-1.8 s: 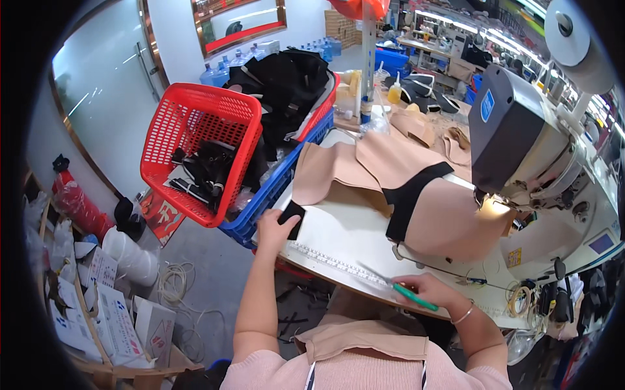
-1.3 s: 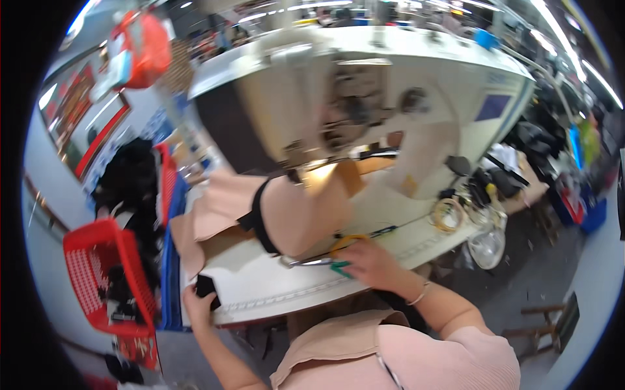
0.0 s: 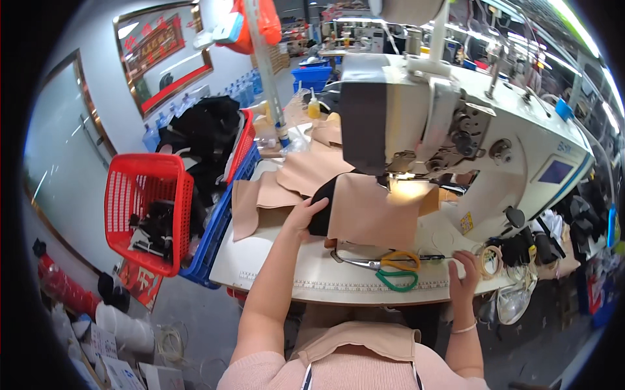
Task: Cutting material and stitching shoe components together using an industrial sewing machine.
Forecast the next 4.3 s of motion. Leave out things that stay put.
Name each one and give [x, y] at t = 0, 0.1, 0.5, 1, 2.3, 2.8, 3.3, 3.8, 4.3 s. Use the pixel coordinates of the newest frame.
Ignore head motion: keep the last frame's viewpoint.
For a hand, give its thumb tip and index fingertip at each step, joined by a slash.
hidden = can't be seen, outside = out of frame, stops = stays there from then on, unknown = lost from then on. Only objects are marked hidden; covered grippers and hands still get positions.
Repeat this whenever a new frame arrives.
scissors with green and yellow handles: [383, 266] [383, 266] [383, 266] [418, 262] hidden [427, 264] stops
pink leather panel with black trim and tan backing: [369, 211] [370, 211] [280, 216] [193, 266] [279, 215] [287, 251] [299, 256] [318, 258] [314, 258]
pink leather panel with black trim and tan backing: [311, 171] [311, 171] [311, 171] [311, 171] [331, 230] [334, 319] [331, 331] [298, 330] [355, 230]
pink leather panel with black end tabs: [256, 198] [256, 198] [256, 198] [256, 198] [256, 198] [256, 198] [256, 198] [255, 195] [242, 164]
left hand: [327, 200]/[330, 201] [324, 203]/[327, 204] [212, 201]/[232, 193] [136, 234]/[133, 214] [254, 179]/[256, 164] [279, 226]/[266, 199] [341, 292]/[332, 258] [263, 220]/[255, 202] [210, 162]/[211, 154]
right hand: [453, 263]/[458, 252] [437, 253]/[441, 240] [374, 274]/[376, 262] [409, 276]/[412, 263] [234, 167]/[233, 158] [305, 207]/[306, 210] [347, 248]/[342, 247] [361, 246]/[353, 238] [358, 247]/[350, 240]

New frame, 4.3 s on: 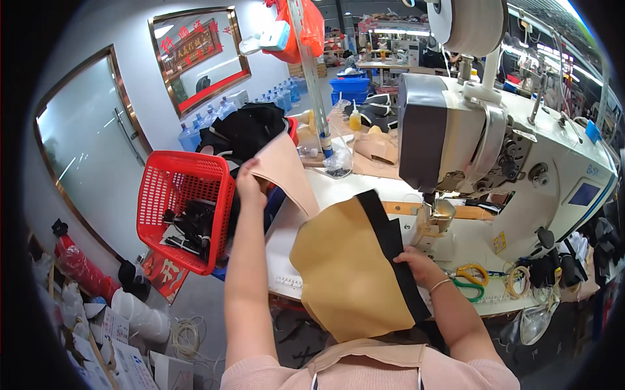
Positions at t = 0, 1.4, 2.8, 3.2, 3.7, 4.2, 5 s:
pink leather panel with black trim and tan backing: [352, 268] [306, 230] stops
pink leather panel with black trim and tan backing: [393, 244] [292, 257] stops
pink leather panel with black end tabs: [285, 171] [336, 206] stops
plain pink leather panel: hidden [367, 286] [367, 272] [345, 265] [370, 258] [370, 271] [272, 127]
large pink leather panel with tan backing: hidden [376, 308] [375, 284] [377, 273] [383, 271] [398, 253] [502, 326]
left hand: [254, 167]/[256, 159] [374, 299]/[367, 275] [351, 277]/[352, 265] [331, 260]/[341, 255] [348, 281]/[338, 266] [350, 263]/[347, 262] [240, 139]/[237, 145]
right hand: [395, 260]/[388, 253] [468, 252]/[471, 249] [381, 296]/[392, 271] [401, 279]/[406, 256] [360, 294]/[367, 280] [421, 273]/[418, 269] [551, 333]/[549, 316]

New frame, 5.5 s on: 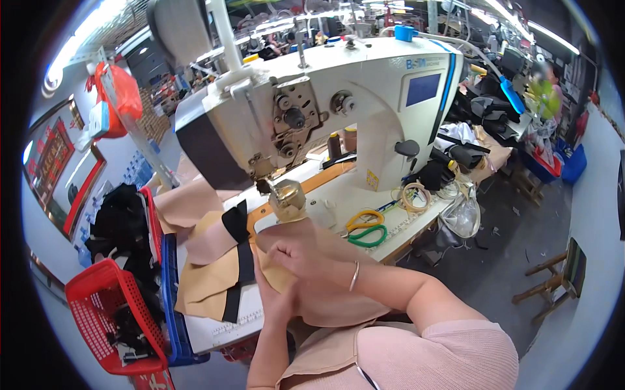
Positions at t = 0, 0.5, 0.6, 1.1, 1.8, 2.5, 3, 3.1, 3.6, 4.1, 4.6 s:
large pink leather panel with tan backing: [317, 278] [310, 294] [307, 290] [305, 284] [283, 271] [329, 264] [328, 249] [330, 246] [318, 247] [318, 242] [328, 241]
black elastic patch: hidden hidden hidden [436, 161] [310, 280] [251, 286] [292, 239] [295, 248] [284, 223] stops
left hand: [285, 275]/[263, 253] [271, 266]/[270, 256] [273, 262]/[270, 251] [265, 274]/[239, 254] [308, 272]/[300, 260] [239, 279]/[232, 271] [294, 227]/[292, 224] [296, 229]/[294, 226] [278, 205]/[275, 205] [277, 203]/[273, 201] [304, 246]/[316, 240]
right hand: [279, 251]/[281, 255] [384, 183]/[388, 182] [414, 172]/[418, 174] [437, 154]/[441, 149] [317, 259]/[315, 254] [318, 237]/[320, 233] [300, 195]/[302, 193] [298, 190]/[302, 190] [290, 194]/[301, 196] [289, 193]/[300, 192] [367, 237]/[371, 214]

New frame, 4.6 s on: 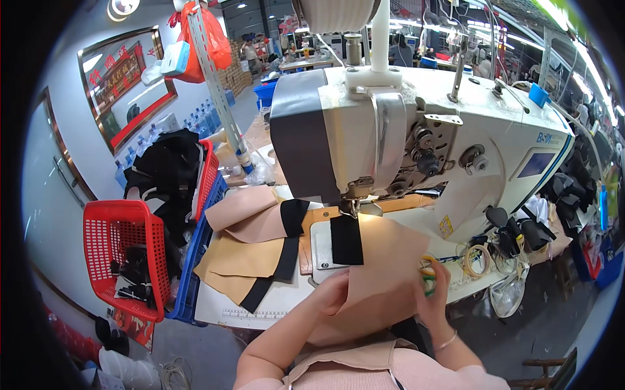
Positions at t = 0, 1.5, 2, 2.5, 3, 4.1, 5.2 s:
large pink leather panel with tan backing: [381, 273] [417, 268] [413, 260] [410, 259] [389, 264] [388, 263] [404, 261]
black elastic patch: [347, 240] [348, 236] [344, 217] [341, 211] hidden hidden hidden
black elastic patch: hidden hidden hidden hidden hidden [525, 219] [347, 248]
left hand: [356, 270]/[370, 268] [358, 256]/[353, 265] [353, 228]/[350, 238] [348, 216]/[349, 233] [338, 227]/[339, 241] [331, 289]/[334, 299] [348, 232]/[353, 230]
right hand: [419, 284]/[433, 264] [461, 282]/[461, 268] [459, 256]/[460, 241] [455, 243]/[455, 229] [484, 257]/[488, 251] [527, 224]/[524, 222] [440, 255]/[437, 244]

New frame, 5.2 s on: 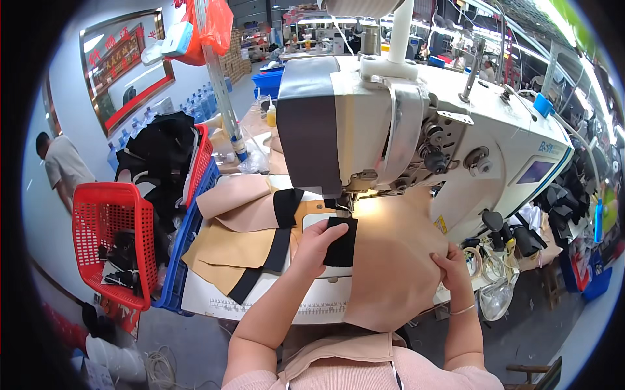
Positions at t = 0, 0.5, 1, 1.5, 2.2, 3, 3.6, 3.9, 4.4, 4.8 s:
large pink leather panel with tan backing: [395, 258] [403, 258] [405, 257] [392, 257] [405, 260] [406, 261] [408, 257] [406, 255] [403, 247] [403, 237]
black elastic patch: [341, 242] [341, 237] [342, 235] [342, 225] [343, 225] [342, 217] [340, 213] [339, 209] [340, 204] [333, 205]
left hand: [343, 226]/[348, 224] [343, 221]/[346, 219] [343, 220]/[346, 217] [343, 233]/[347, 233] [349, 239]/[349, 245] [346, 228]/[346, 235] [347, 221]/[346, 232] [345, 214]/[343, 230] [340, 205]/[340, 214] [330, 181]/[340, 186]
right hand: [433, 255]/[431, 243] [445, 239]/[447, 230] [448, 233]/[448, 223] [431, 276]/[428, 260] [449, 264]/[448, 246] [450, 258]/[450, 243] [455, 250]/[453, 232] [454, 245]/[451, 228] [451, 220]/[450, 211] [443, 212]/[443, 205]

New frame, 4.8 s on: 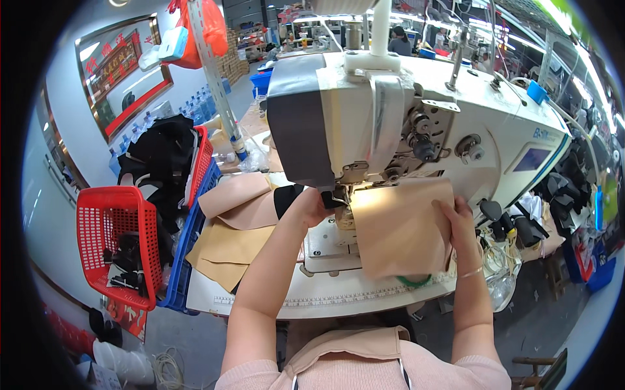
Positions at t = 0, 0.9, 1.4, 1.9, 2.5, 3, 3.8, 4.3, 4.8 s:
scissors with green and yellow handles: [412, 280] [398, 265] [380, 309] [303, 337] [299, 337] [287, 330] [297, 332] [310, 336] [307, 336]
large pink leather panel with tan backing: [402, 229] [243, 148] [246, 247] [258, 287] [262, 297] [270, 311] [275, 317] [280, 311] [284, 307]
black elastic patch: hidden hidden [217, 310] [247, 357] [253, 370] [257, 387] [277, 389] [289, 387] [288, 386]
black elastic patch: [332, 200] [255, 166] [262, 295] [279, 337] [285, 349] [292, 369] [304, 375] stops
left hand: [328, 176]/[338, 181] [249, 155]/[255, 151] [239, 296]/[235, 286] [267, 341]/[256, 332] [277, 355]/[265, 344] [283, 371]/[272, 364] [237, 382]/[248, 373] [256, 304]/[260, 301] [255, 309]/[259, 306]
right hand: [442, 203]/[441, 197] [412, 256]/[415, 245] [389, 327]/[384, 295] [309, 345]/[299, 334] [298, 344]/[293, 334] [288, 336]/[287, 339] [304, 335]/[297, 337] [314, 348]/[304, 331] [314, 352]/[306, 333]

